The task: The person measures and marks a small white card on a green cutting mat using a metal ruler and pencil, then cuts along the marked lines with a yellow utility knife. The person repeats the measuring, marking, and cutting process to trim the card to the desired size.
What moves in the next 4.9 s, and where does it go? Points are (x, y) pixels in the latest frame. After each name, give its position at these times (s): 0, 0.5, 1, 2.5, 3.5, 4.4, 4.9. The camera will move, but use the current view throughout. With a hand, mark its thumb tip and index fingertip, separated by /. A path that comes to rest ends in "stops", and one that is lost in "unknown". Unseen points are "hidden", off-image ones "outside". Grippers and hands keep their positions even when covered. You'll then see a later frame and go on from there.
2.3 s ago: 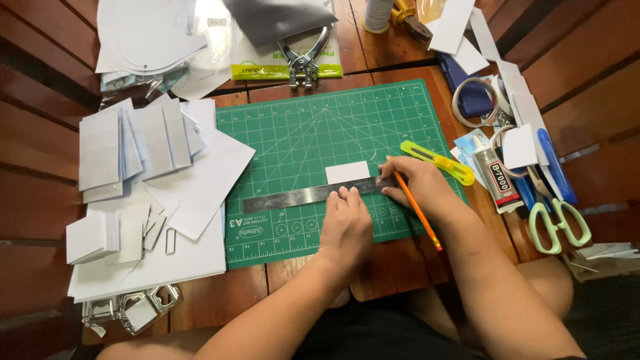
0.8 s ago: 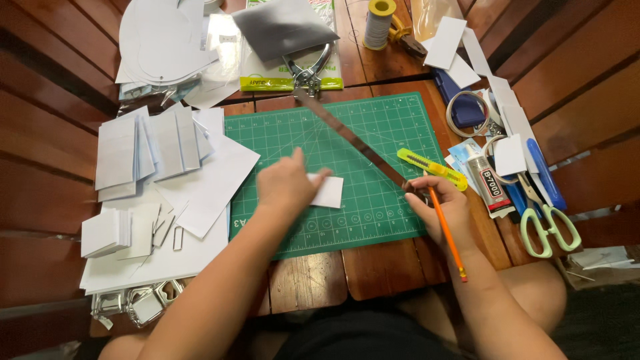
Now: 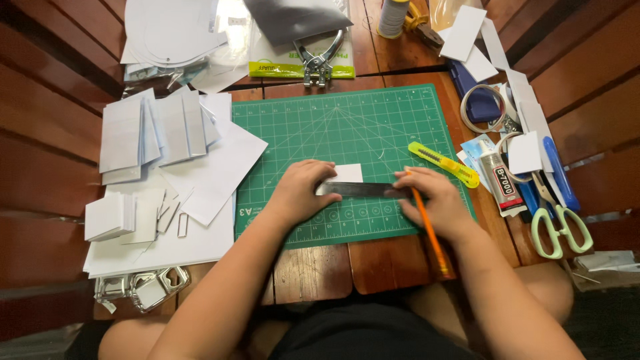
metal ruler: (385, 190) (376, 188) (372, 185) (372, 185) (370, 172) stops
orange pencil: (427, 224) (407, 221) (395, 218) (395, 218) (389, 203) (385, 204) (383, 202)
left hand: (339, 198)/(334, 177) (327, 199)/(324, 185) (328, 197)/(326, 188) (327, 196)/(326, 189) (329, 185)/(325, 181) (329, 181)/(328, 182) (329, 180)/(327, 182)
right hand: (398, 201)/(396, 188) (376, 193)/(378, 190) (368, 191)/(373, 186) (370, 190)/(378, 189) (368, 180)/(373, 174) stops

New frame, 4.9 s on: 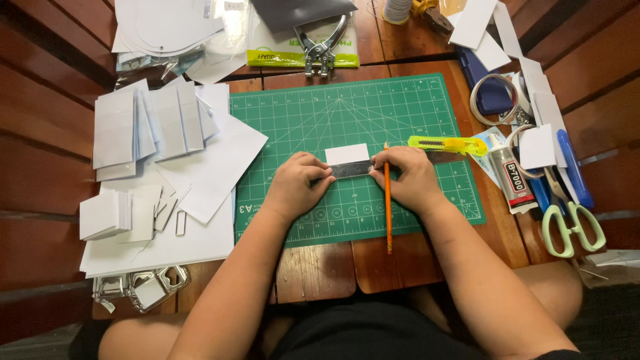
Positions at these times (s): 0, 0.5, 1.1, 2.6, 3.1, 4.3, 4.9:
metal ruler: (372, 167) (371, 167) (369, 167) (374, 166) (387, 163) (385, 166) (370, 168)
orange pencil: (388, 199) (384, 200) (383, 203) (438, 177) (386, 141) (375, 133) (393, 125)
left hand: (331, 176)/(330, 177) (332, 175)/(328, 179) (331, 178)/(333, 176) (347, 194)/(345, 172) (347, 194)/(345, 173) (348, 198)/(343, 177) (335, 193)/(340, 178)
right hand: (370, 173)/(377, 168) (372, 173)/(374, 169) (370, 172)/(368, 172) (403, 130)/(383, 148) (331, 136)/(349, 158) (339, 140)/(352, 160) (347, 128)/(357, 148)

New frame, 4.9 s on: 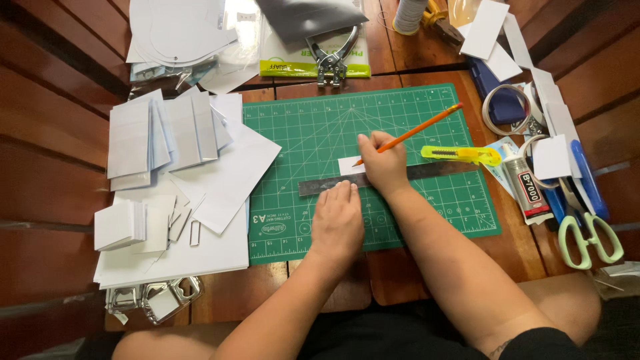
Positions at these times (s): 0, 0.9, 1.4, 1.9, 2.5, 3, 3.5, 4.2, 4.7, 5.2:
metal ruler: (385, 177) (395, 174) (401, 176) (412, 165) (431, 156) (398, 163) (375, 182) stops
orange pencil: (408, 135) (514, 116) (537, 130) stops
small white card: (351, 166) (351, 166) (371, 168) (359, 172) (360, 168) (358, 154) (354, 155) (356, 152) stops
left hand: (350, 202)/(354, 187) (354, 199)/(352, 182) (357, 194)/(357, 164) (323, 162)/(327, 119) (380, 188)/(357, 167) (356, 171)/(358, 161) (353, 168)/(349, 144) (353, 161)/(348, 140) (355, 160)/(352, 145) (355, 160)/(352, 143)
right hand: (360, 138)/(370, 157) (489, 132)/(503, 138) (410, 193)/(402, 167) (420, 179)/(416, 174) (430, 161)/(431, 153) (410, 181)/(408, 158) (377, 202)/(379, 177) (376, 208)/(376, 185) stops

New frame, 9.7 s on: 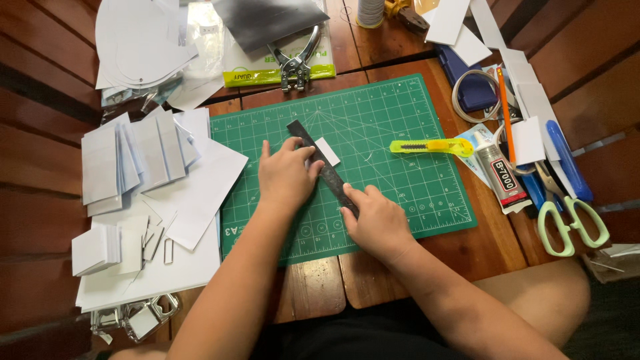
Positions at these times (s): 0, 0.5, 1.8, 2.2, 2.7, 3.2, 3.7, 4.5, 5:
metal ruler: (340, 191) (339, 191) (346, 199) (346, 198) (347, 198) (334, 183) (331, 180) (331, 181) (335, 186)
yellow utility knife: (432, 147) (432, 147) (429, 146) (424, 148) (366, 160) (330, 164) stops
left hand: (320, 163)/(314, 151) (325, 165)/(313, 159) (326, 169)/(312, 161) (325, 170)/(310, 164) (323, 168)/(313, 160) (323, 169)/(313, 163) (322, 171)/(311, 164) (316, 152)/(309, 147) (311, 152)/(309, 149)
right hand: (345, 211)/(345, 191) (345, 212)/(345, 189) (422, 156)/(417, 126) (425, 142)/(412, 128) (365, 171)/(363, 137) (338, 174)/(326, 149) (330, 171)/(324, 151) (332, 176)/(325, 153) (338, 182)/(328, 159)

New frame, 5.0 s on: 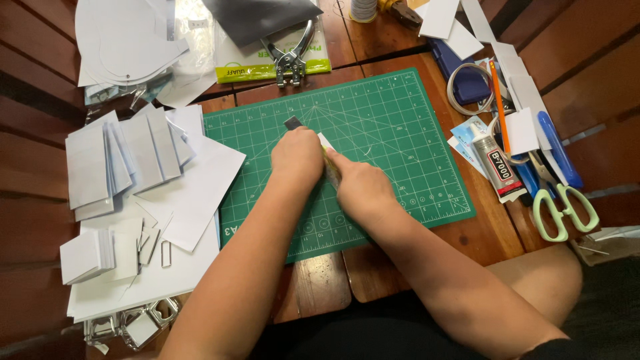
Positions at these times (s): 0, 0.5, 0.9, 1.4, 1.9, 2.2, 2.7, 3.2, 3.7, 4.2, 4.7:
metal ruler: (335, 181) (339, 186) (341, 191) (344, 193) (346, 195) (346, 192) (332, 177) (329, 173) (330, 173) (347, 193) (348, 193)
yellow utility knife: (329, 161) (333, 166) (336, 171) (343, 178) (352, 189) (354, 166) (328, 155) (324, 156) (325, 157) (350, 186) (432, 169)
left hand: (310, 148)/(308, 144) (307, 148)/(307, 144) (307, 150)/(308, 143) (313, 155)/(309, 148) (316, 162)/(308, 153) (322, 164)/(310, 158) (319, 164)/(309, 159) (317, 166)/(307, 158) (319, 162)/(305, 149) (321, 164)/(309, 156) (319, 160)/(310, 142)
right hand: (340, 177)/(329, 154) (346, 184)/(333, 161) (349, 188)/(335, 165) (357, 190)/(340, 170) (364, 199)/(345, 177) (360, 177)/(345, 149) (336, 166)/(324, 143) (325, 162)/(323, 145) (332, 163)/(321, 147) (361, 197)/(344, 174) (434, 160)/(419, 159)

